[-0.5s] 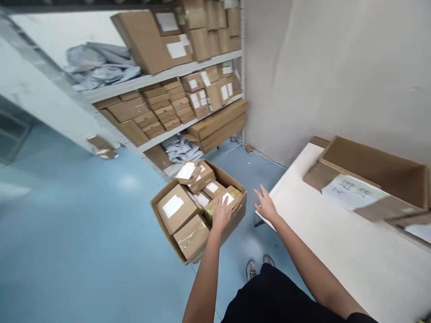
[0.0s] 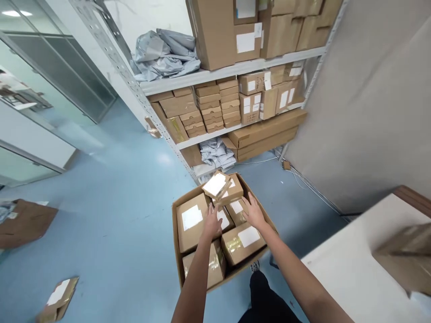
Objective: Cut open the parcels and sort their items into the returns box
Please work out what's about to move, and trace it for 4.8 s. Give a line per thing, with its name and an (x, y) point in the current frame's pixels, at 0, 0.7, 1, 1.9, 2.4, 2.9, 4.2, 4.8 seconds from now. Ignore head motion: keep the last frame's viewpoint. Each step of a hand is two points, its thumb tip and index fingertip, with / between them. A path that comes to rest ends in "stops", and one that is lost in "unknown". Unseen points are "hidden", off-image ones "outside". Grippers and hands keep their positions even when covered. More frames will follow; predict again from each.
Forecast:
small cardboard parcel with white label: (216, 185) (219, 186) (225, 194) outside outside outside outside outside
left hand: (219, 218)/(217, 204) (214, 201)/(213, 190) (219, 205)/(221, 198) outside outside outside outside outside
right hand: (245, 212)/(242, 197) (225, 202)/(223, 189) (231, 207)/(230, 197) outside outside outside outside outside

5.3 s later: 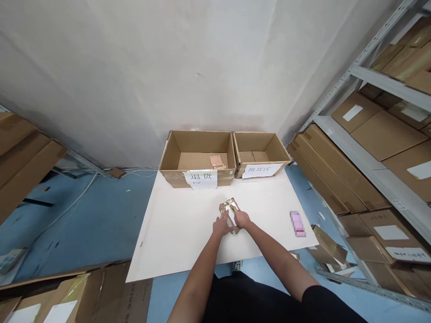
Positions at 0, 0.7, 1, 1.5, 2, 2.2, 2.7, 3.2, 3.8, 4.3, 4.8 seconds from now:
yellow and black utility knife: (235, 211) (241, 219) (245, 227) (249, 217) (246, 213) (248, 224) (244, 220) (242, 222) (246, 228) (240, 201) (244, 205)
left hand: (234, 230)/(228, 210) (234, 229)/(228, 210) (234, 228)/(228, 209) (235, 227)/(226, 216) (225, 226)/(224, 221) (225, 225)/(223, 222) (226, 224)/(224, 215) (227, 224)/(224, 215) (221, 218)/(221, 209) (220, 235)/(226, 221) (229, 232)/(229, 221)
right hand: (236, 217)/(231, 206) (240, 233)/(237, 218) (250, 239)/(243, 226) (245, 219)/(253, 212) (244, 211)/(245, 208) (246, 219)/(247, 220) (244, 224)/(243, 213) (239, 230)/(240, 217) (242, 227)/(249, 219) (233, 206)/(240, 198) (240, 210)/(244, 204)

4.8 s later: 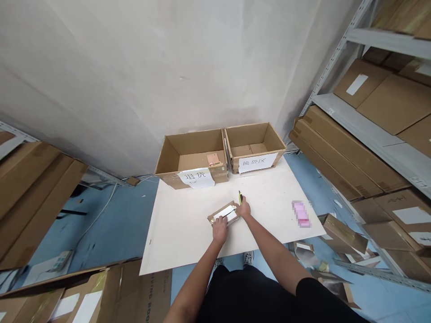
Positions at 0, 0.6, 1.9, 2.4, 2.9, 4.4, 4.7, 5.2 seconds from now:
small cardboard parcel with white label: (224, 215) (226, 215) (229, 214) (209, 216) (206, 213) (212, 215) stops
yellow and black utility knife: (241, 199) (240, 209) (241, 207) (225, 216) (215, 217) (214, 211) (215, 215) (220, 229)
left hand: (227, 226)/(226, 216) (227, 224)/(228, 217) (229, 228)/(229, 218) (198, 221)/(196, 212) (205, 227)/(203, 216) (213, 226)/(210, 207) stops
right hand: (237, 204)/(241, 198) (241, 214)/(237, 206) (235, 203)/(238, 205) (223, 207)/(222, 213) (214, 207)/(213, 213) (214, 216)/(212, 207) (212, 227)/(214, 213) (221, 239)/(221, 228)

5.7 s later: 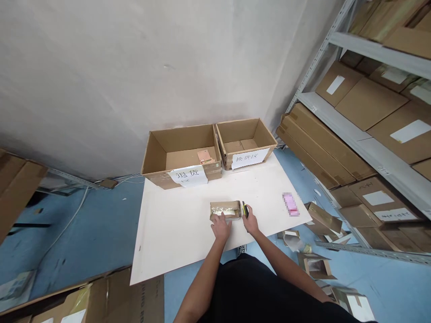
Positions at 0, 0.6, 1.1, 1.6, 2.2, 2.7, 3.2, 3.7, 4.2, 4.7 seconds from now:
yellow and black utility knife: (246, 212) (245, 210) (244, 211) (245, 201) (247, 197) (243, 209) (245, 213) (255, 214) (257, 211) (257, 211)
left hand: (228, 219)/(221, 213) (228, 219)/(229, 210) (223, 217)/(223, 207) (223, 224)/(229, 212) (231, 218)/(231, 212) (231, 219)/(230, 211) (231, 218)/(230, 211) (226, 220)/(222, 215) (223, 216)/(219, 206) (219, 215)/(217, 211)
right hand: (245, 215)/(247, 205) (247, 218)/(244, 209) (239, 215)/(244, 211) (239, 205)/(245, 202) (248, 199)/(249, 194) (245, 218)/(242, 207) (248, 221)/(244, 210) (258, 210)/(258, 209) unknown

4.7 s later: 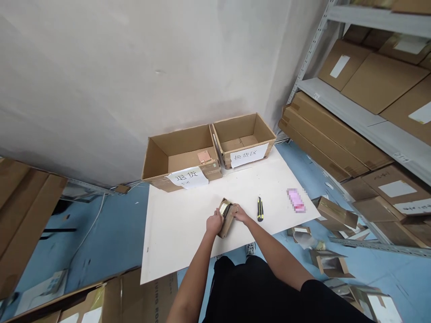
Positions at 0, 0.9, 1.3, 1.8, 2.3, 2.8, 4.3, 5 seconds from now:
small cardboard parcel with white label: (226, 218) (217, 220) (216, 220) (218, 221) (219, 218) (184, 219) (179, 221) (179, 221)
translucent white wrapping sheet: hidden (216, 220) (217, 216) (218, 223) (216, 223) (212, 217) (217, 212) (229, 212)
left hand: (220, 215)/(219, 211) (206, 220)/(205, 211) (214, 238)/(217, 222) (210, 240)/(212, 229) (211, 235)/(212, 234) (177, 236)/(180, 233) (214, 230)/(216, 218) (209, 230)/(214, 218)

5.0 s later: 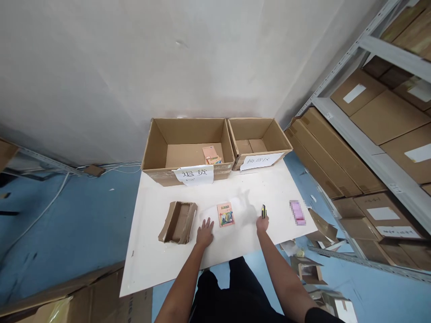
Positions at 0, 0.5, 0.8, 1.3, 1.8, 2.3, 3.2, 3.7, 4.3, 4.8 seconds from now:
translucent white wrapping sheet: (232, 217) (232, 217) (232, 217) (232, 217) (232, 217) (232, 217) (232, 217) (231, 216) (227, 219) (210, 197)
small orange illustrated packet: (226, 214) (225, 215) (232, 208) (243, 194) (242, 178) (240, 182) (215, 152) (215, 157) stops
left hand: (209, 236)/(214, 222) (221, 221)/(222, 219) (228, 215)/(228, 212) (249, 206)/(240, 190) (269, 197)/(258, 181) (268, 197)/(256, 179) (207, 156)/(199, 146) (219, 220)/(217, 216) (241, 232)/(241, 220) (180, 243)/(180, 234)

